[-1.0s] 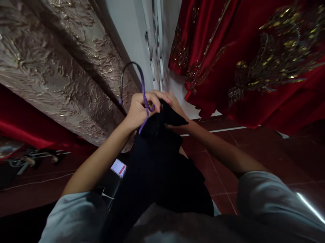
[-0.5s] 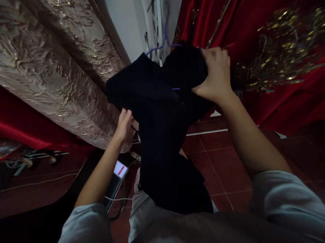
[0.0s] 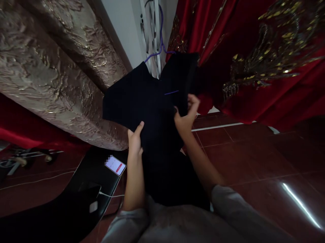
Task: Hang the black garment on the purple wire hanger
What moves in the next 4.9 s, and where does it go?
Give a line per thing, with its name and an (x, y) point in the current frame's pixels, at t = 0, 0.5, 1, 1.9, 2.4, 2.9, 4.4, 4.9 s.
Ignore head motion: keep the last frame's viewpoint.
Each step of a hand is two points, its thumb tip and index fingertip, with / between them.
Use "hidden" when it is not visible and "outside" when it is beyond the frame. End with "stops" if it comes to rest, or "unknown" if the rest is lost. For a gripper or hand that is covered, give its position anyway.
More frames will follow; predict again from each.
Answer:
black garment: (158, 122) (158, 120) (157, 121) (159, 128) (163, 139) (161, 159) (160, 138) (167, 124)
purple wire hanger: (161, 62) (161, 62) (161, 62) (161, 62) (161, 62) (161, 62) (174, 64) (162, 57)
left hand: (143, 121)/(137, 117) (155, 132)/(154, 125) (160, 128)/(159, 128) (112, 63)/(114, 61) (150, 112)/(149, 111) (176, 114)/(184, 119) (138, 85)/(139, 76) (138, 72)/(136, 66)
right hand: (176, 108)/(186, 96) (159, 126)/(163, 134) (158, 120)/(161, 128) (154, 103)/(158, 111) (171, 119)/(174, 123) (167, 122)/(167, 124) (188, 97)/(185, 91) unknown

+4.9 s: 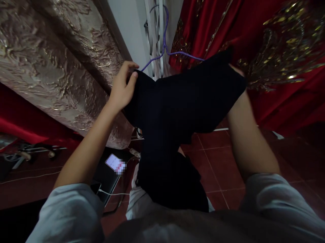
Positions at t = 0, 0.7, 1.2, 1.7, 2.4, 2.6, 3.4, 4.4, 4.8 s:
black garment: (168, 125) (170, 121) (163, 154) (156, 137) (161, 123) (161, 121) (160, 116) (159, 131) (164, 149)
purple wire hanger: (165, 61) (164, 53) (141, 97) (126, 92) (152, 69) stops
left hand: (141, 74)/(140, 69) (155, 76)/(157, 58) (142, 103)/(142, 101) (112, 89)/(112, 80) (149, 120)/(149, 116) (155, 125)/(153, 121) (161, 126)/(159, 126) (105, 83)/(109, 86) (142, 120)/(144, 122)

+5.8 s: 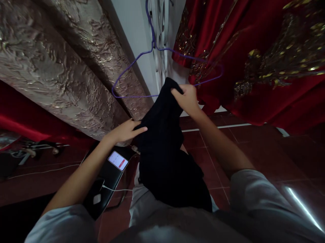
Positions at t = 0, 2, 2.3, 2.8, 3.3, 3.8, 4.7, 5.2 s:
black garment: (164, 148) (169, 121) (169, 119) (164, 147) (151, 157) (159, 166) (158, 147) (162, 133)
purple wire hanger: (160, 66) (157, 55) (150, 47) (120, 79) (141, 103) (127, 153) (156, 102) (182, 63)
left hand: (146, 127)/(146, 125) (130, 66)/(124, 63) (134, 61)/(124, 60) (129, 74)/(129, 75) (166, 97)/(156, 94) (157, 107)/(150, 102) (151, 101)/(156, 99) (156, 87)/(161, 74)

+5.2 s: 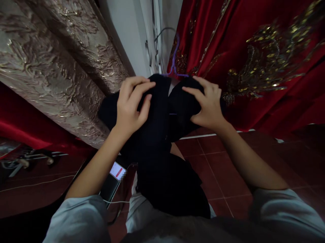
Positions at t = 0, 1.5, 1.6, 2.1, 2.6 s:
black garment: (158, 138) (160, 122) (161, 122) (161, 124) (163, 126)
purple wire hanger: (173, 80) (163, 75) stops
left hand: (152, 99)/(156, 89) (163, 130)/(156, 131) (164, 131)/(160, 132) (165, 133)/(164, 133) (167, 103)/(167, 109)
right hand: (189, 112)/(184, 89) (164, 136)/(167, 132) (165, 136)/(166, 132) (166, 134)/(164, 132) (168, 128)/(168, 129)

